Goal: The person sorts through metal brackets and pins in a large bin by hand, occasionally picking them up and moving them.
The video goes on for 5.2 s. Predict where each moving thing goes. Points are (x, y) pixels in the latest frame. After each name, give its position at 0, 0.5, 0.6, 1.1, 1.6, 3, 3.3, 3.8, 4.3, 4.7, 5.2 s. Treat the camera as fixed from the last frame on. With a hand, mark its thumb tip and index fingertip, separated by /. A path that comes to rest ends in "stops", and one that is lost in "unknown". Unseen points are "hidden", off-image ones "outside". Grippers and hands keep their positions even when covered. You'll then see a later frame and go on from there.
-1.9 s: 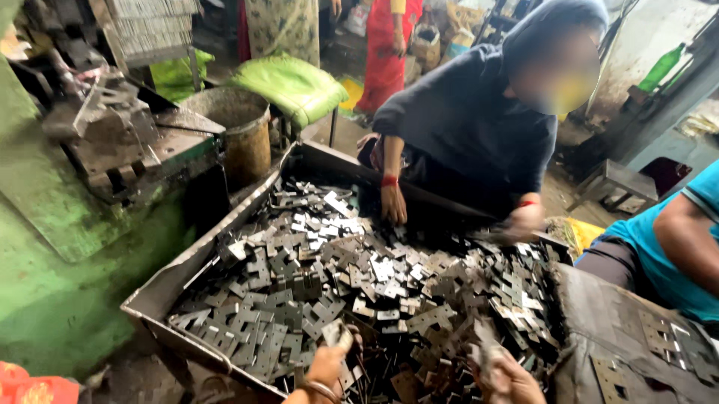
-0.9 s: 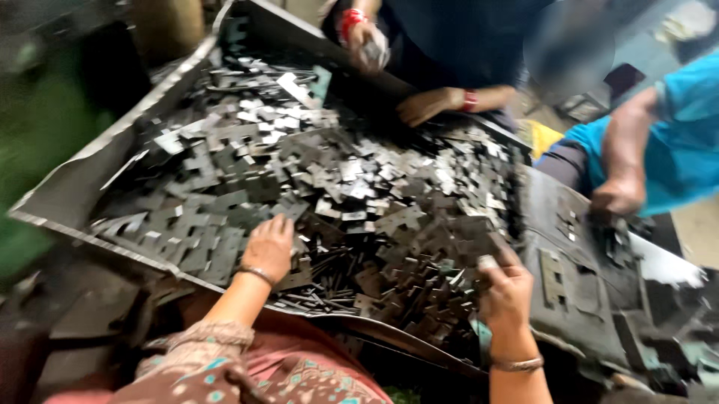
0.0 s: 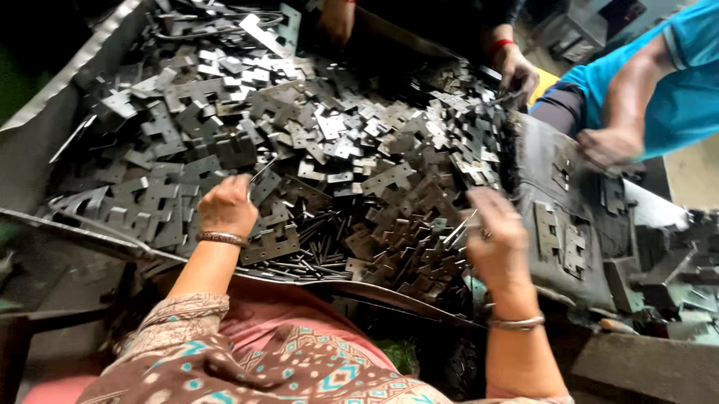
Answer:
steel hinge bracket: (258, 183) (204, 209) (204, 210) (314, 229) (326, 258) (391, 213) (537, 203) (586, 240) hidden hidden hidden
dark hinge bracket: hidden hidden hidden (359, 187) (384, 220) (393, 217) (536, 206) (583, 240) hidden hidden hidden
steel hinge bracket: hidden hidden hidden hidden hidden hidden hidden (283, 206) (254, 179) (276, 198) (300, 219)
dark hinge bracket: hidden hidden hidden hidden hidden hidden hidden hidden (393, 211) (460, 201) (399, 208)
left hand: (242, 193)/(244, 175) (218, 223)/(226, 185) (217, 228)/(228, 183) (306, 235)/(311, 229) (312, 254)/(315, 250) (287, 245)/(292, 221) (282, 237)/(296, 213) (284, 208)/(286, 200) (278, 201)/(278, 170) (309, 234)/(311, 229) (309, 210)/(316, 203)
right hand: (473, 216)/(477, 194) (325, 233)/(316, 199) (321, 214)/(312, 180) (363, 198)/(370, 181) (397, 227)/(402, 214) (411, 224)/(406, 200) (542, 212)/(560, 184) (493, 205)/(504, 186) (386, 208)/(404, 198) (472, 188)/(471, 179) (423, 220)/(418, 196)

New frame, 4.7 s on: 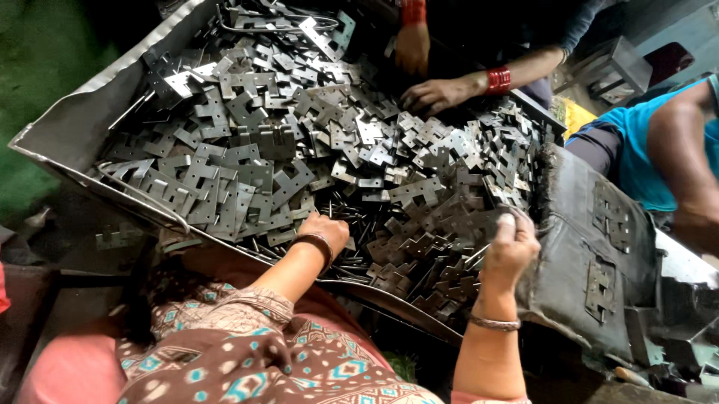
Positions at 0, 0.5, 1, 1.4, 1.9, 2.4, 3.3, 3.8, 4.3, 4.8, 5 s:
steel hinge bracket: (314, 198) (332, 221) (354, 233) (516, 242) (614, 269) (600, 278) (600, 278) (600, 278) (600, 278) hidden hidden
dark hinge bracket: (490, 224) (429, 223) (363, 257) (515, 248) (612, 270) (599, 280) (599, 280) (599, 280) (599, 280) hidden hidden
steel hinge bracket: hidden hidden hidden hidden (328, 197) (271, 176) (341, 217) (290, 200) (339, 259) (481, 233) (570, 218)
dark hinge bracket: hidden hidden hidden hidden hidden hidden (456, 221) (486, 228) (349, 272) (481, 238) (568, 221)
left hand: (332, 237)/(335, 232) (340, 213)/(347, 208) (355, 220)/(366, 226) (330, 206)/(314, 176) (316, 183)/(319, 167) (242, 165)/(248, 160) (326, 216)/(323, 213) (285, 178)/(294, 176) (334, 232)/(353, 233) (320, 226)/(312, 214) (302, 227)/(292, 210)
right hand: (502, 214)/(501, 205) (450, 238)/(446, 214) (366, 274)/(365, 244) (521, 246)/(517, 226) (601, 280)/(619, 268) (417, 242)/(422, 214) (465, 210)/(465, 205) (493, 224)/(496, 208) (351, 271)/(345, 238) (495, 250)/(488, 225) (561, 242)/(579, 218)

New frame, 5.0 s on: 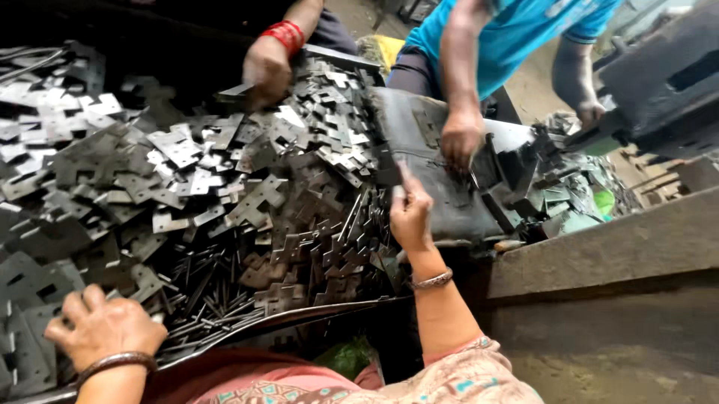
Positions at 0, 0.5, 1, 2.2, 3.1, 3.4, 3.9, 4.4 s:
steel hinge bracket: (389, 171) (429, 187) (429, 219) hidden hidden hidden hidden hidden
dark hinge bracket: (389, 174) (430, 189) (431, 220) hidden hidden hidden hidden hidden
steel hinge bracket: hidden hidden (30, 302) (121, 311) (201, 315) (276, 257) (474, 154) hidden
dark hinge bracket: hidden hidden hidden (262, 255) (224, 328) (281, 260) (474, 157) hidden
left hand: (146, 320)/(123, 310) (156, 324)/(117, 319) (32, 293)/(50, 275) (133, 293)/(135, 280) (203, 302)/(216, 287) (210, 283)/(190, 265) (180, 271)/(177, 266) (78, 270)/(51, 248)
right hand: (397, 192)/(399, 165) (426, 196)/(433, 177) (252, 306)/(225, 283) (290, 279)/(277, 260) (223, 339)/(194, 312) (294, 260)/(280, 238) (469, 193)/(477, 164) (392, 207)/(395, 185)

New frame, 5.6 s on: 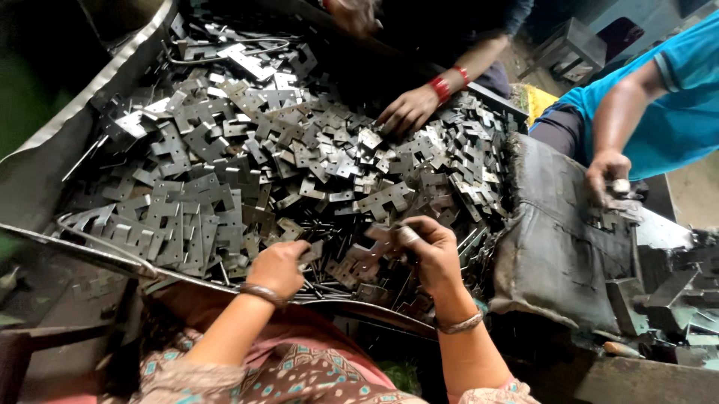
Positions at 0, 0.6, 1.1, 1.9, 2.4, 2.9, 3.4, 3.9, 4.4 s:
steel hinge bracket: (308, 251) (306, 274) (333, 265) hidden hidden hidden hidden hidden hidden
dark hinge bracket: (368, 254) (318, 264) (341, 273) hidden hidden hidden hidden hidden hidden
steel hinge bracket: hidden hidden hidden hidden (272, 241) (232, 229) (256, 232) (273, 235) (288, 276)
dark hinge bracket: hidden hidden hidden hidden hidden hidden (350, 281) (406, 243) (301, 292)
left hand: (294, 264)/(303, 249) (302, 257)/(325, 248) (324, 247)/(339, 243) (288, 223)/(292, 211) (262, 230)/(267, 203) (261, 232)/(257, 196) (316, 234)/(317, 225) (288, 218)/(293, 209) (300, 255)/(314, 251)
right hand: (396, 236)/(393, 232) (348, 303)/(321, 282) (340, 282)/(337, 246) (560, 248)/(577, 235) (347, 272)/(337, 247) (357, 277)/(341, 264) (368, 280)/(350, 270) (425, 228)/(391, 206) (324, 292)/(311, 257)

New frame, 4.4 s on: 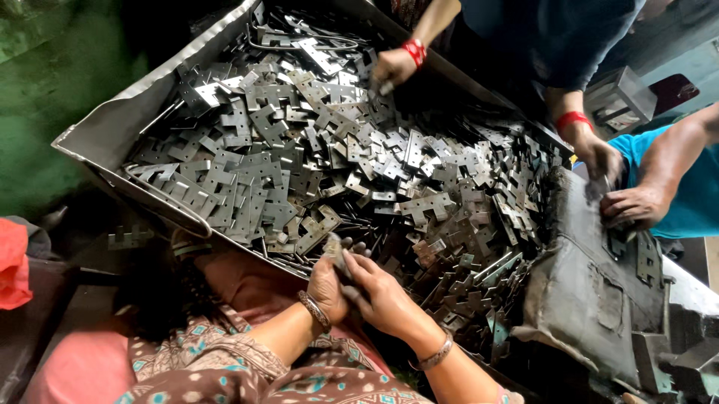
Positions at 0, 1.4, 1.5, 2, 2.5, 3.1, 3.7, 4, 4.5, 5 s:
steel hinge bracket: (338, 256) (637, 319) (637, 319) hidden hidden hidden hidden hidden hidden hidden
dark hinge bracket: (346, 273) (635, 319) (635, 319) hidden hidden hidden hidden hidden hidden hidden
steel hinge bracket: hidden (290, 183) (287, 179) hidden hidden (330, 231) (407, 258) (575, 260) (644, 322) (618, 322)
dark hinge bracket: hidden hidden hidden hidden (446, 259) (422, 244) (415, 261) (572, 264) (643, 324) (618, 325)
left hand: (340, 246)/(352, 245) (283, 165)/(289, 165) (286, 165)/(295, 161) (349, 259)/(351, 247) (356, 262)/(363, 249) (348, 229)/(353, 219) (405, 269)/(406, 258) (341, 252)/(355, 202) (352, 243)/(362, 229) (302, 196)/(312, 187)
right hand: (356, 284)/(352, 248) (513, 266)/(523, 250) (443, 249)/(461, 223) (423, 229)/(419, 208) (467, 249)/(466, 239) (438, 268)/(432, 243) (424, 284)/(423, 258) (572, 276)/(570, 258) (635, 317)/(650, 310) (401, 254)/(408, 225)

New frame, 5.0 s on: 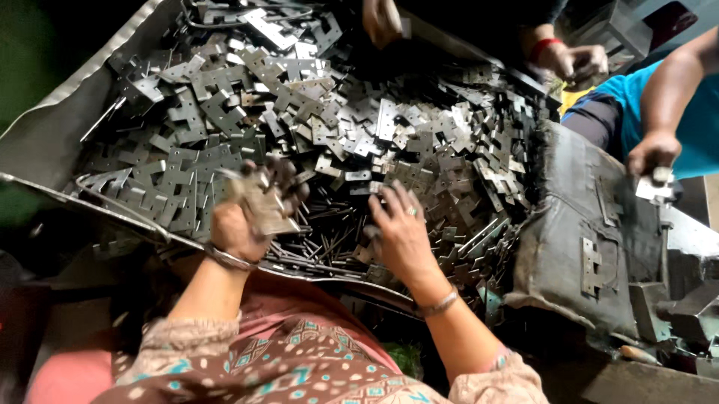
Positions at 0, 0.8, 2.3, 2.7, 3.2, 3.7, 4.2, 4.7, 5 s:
steel hinge bracket: (262, 204) (331, 231) (469, 202) (622, 236) (594, 254) hidden hidden hidden hidden
dark hinge bracket: hidden hidden (470, 207) (621, 239) (594, 257) hidden hidden hidden hidden
dark hinge bracket: hidden hidden hidden hidden hidden hidden (373, 220) (405, 237) (393, 246)
steel hinge bracket: hidden hidden hidden hidden hidden hidden (193, 180) (314, 192) (327, 231)
left hand: (249, 182)/(260, 171) (319, 245)/(320, 236) (304, 233)/(299, 206) (292, 227)/(273, 197) (279, 224)/(257, 193) (266, 223)/(264, 200) (228, 179)/(215, 165) (316, 206)/(328, 192) (311, 232)/(313, 231)
right hand: (370, 227)/(373, 196) (375, 176)/(379, 166) (472, 224)/(473, 198) (605, 258)/(621, 239) (378, 246)/(377, 222) (360, 257)/(360, 251) (392, 213)/(388, 208) (420, 216)/(416, 208) (411, 223)/(407, 214)

